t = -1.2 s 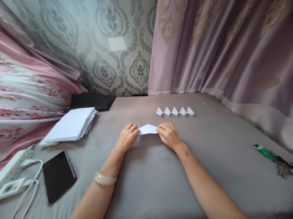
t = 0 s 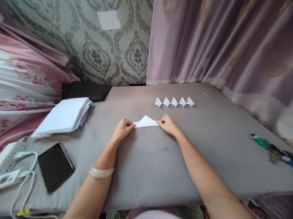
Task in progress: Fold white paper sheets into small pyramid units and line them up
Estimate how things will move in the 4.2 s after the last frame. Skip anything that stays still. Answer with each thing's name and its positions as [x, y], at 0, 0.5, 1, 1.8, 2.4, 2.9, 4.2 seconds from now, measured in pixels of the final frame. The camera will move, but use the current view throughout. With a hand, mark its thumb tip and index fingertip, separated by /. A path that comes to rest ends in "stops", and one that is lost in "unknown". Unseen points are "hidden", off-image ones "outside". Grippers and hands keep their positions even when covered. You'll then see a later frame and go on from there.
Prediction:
left hand: [135, 124]/[133, 128] [135, 125]/[133, 129] [134, 126]/[134, 126] [139, 129]/[148, 125] [139, 133]/[143, 128] [135, 134]/[139, 130] [147, 118]/[150, 119]
right hand: [158, 122]/[160, 126] [158, 121]/[160, 125] [157, 121]/[160, 126] [159, 124]/[155, 126] [146, 135]/[145, 126] [153, 131]/[154, 125] [158, 120]/[161, 118]

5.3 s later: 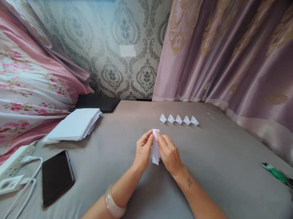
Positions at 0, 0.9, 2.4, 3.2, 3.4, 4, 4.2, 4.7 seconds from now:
right hand: [159, 142]/[155, 131] [159, 140]/[155, 132] [160, 134]/[156, 135] [159, 136]/[154, 135] [160, 136]/[155, 138] [157, 138]/[155, 136] [155, 140]/[154, 135] [156, 139]/[156, 132]

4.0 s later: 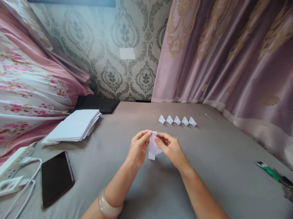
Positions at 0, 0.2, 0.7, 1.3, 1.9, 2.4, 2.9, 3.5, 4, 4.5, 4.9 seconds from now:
folded white paper sheet: [153, 146] [155, 149] [155, 153] [152, 156] [151, 156] [152, 159] [156, 155] [157, 158] [156, 158] [167, 149] [158, 144]
left hand: [151, 132]/[151, 132] [153, 134]/[152, 134] [154, 135]/[154, 135] [153, 135]/[152, 137] [153, 135]/[152, 136] [155, 136]/[155, 136] [156, 137]/[156, 138] [157, 139]/[155, 140] [156, 138]/[156, 141] [162, 149]/[168, 146] [154, 136]/[157, 137]
right hand: [156, 138]/[155, 136] [155, 140]/[153, 135] [155, 139]/[155, 132] [155, 140]/[153, 134] [156, 143]/[151, 132] [159, 143]/[153, 132] [157, 137]/[154, 139] [155, 140]/[153, 143] [156, 141]/[158, 148] [158, 142]/[159, 144] [171, 129]/[167, 130]

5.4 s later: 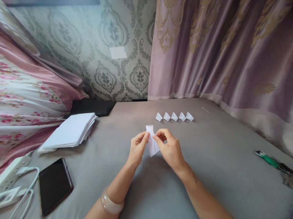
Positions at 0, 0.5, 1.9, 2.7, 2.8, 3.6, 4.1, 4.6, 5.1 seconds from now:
folded white paper sheet: [153, 142] [150, 145] [153, 144] [155, 149] [154, 150] [149, 152] stops
left hand: [149, 134]/[152, 133] [146, 132]/[148, 130] [151, 137]/[152, 128] [155, 138]/[155, 130] [154, 136]/[154, 131] [145, 132]/[147, 132] [148, 133]/[150, 135] stops
right hand: [156, 136]/[157, 136] [155, 140]/[149, 130] [156, 133]/[152, 128] [157, 131]/[154, 132] [155, 132]/[152, 133] [150, 137]/[152, 145] [148, 141]/[147, 137] [150, 137]/[151, 132] [150, 139]/[148, 133]

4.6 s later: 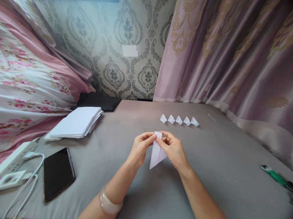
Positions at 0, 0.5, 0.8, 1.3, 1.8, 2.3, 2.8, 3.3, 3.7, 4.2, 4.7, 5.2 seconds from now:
folded white paper sheet: [157, 153] [156, 154] [153, 154] [151, 152] [156, 153] [156, 155] [158, 152] [165, 150] [155, 142] [154, 142] [153, 144] [153, 145]
left hand: [157, 135]/[157, 136] [156, 135]/[155, 136] [155, 135]/[155, 136] [156, 134]/[156, 134] [158, 137]/[156, 137] [157, 137]/[155, 138] [157, 136]/[158, 138] [163, 143]/[163, 144] [158, 144]/[159, 143] [152, 139]/[153, 137] [146, 143]/[150, 137] [146, 146]/[151, 145]
right hand: [157, 138]/[157, 133] [156, 139]/[154, 133] [157, 141]/[152, 133] [160, 145]/[153, 132] [158, 137]/[156, 139] [156, 140]/[155, 142] [161, 139]/[159, 141] [169, 137]/[167, 138] [161, 138]/[160, 131] [159, 142]/[157, 135] [161, 145]/[157, 137] [164, 147]/[154, 143]

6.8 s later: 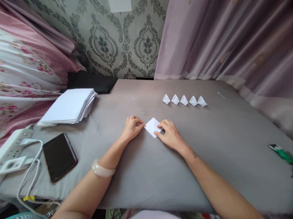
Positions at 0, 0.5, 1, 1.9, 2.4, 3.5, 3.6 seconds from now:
left hand: [144, 124]/[144, 125] [146, 128]/[154, 128] [154, 131]/[154, 131] [154, 129]/[156, 125] [151, 134]/[157, 132] [146, 128]/[148, 129] [147, 127]/[148, 129]
right hand: [156, 132]/[157, 128] [157, 132]/[156, 123] [160, 126]/[152, 121] [172, 131]/[160, 127] [168, 131]/[158, 128] [163, 130]/[161, 133] [164, 129]/[162, 132]

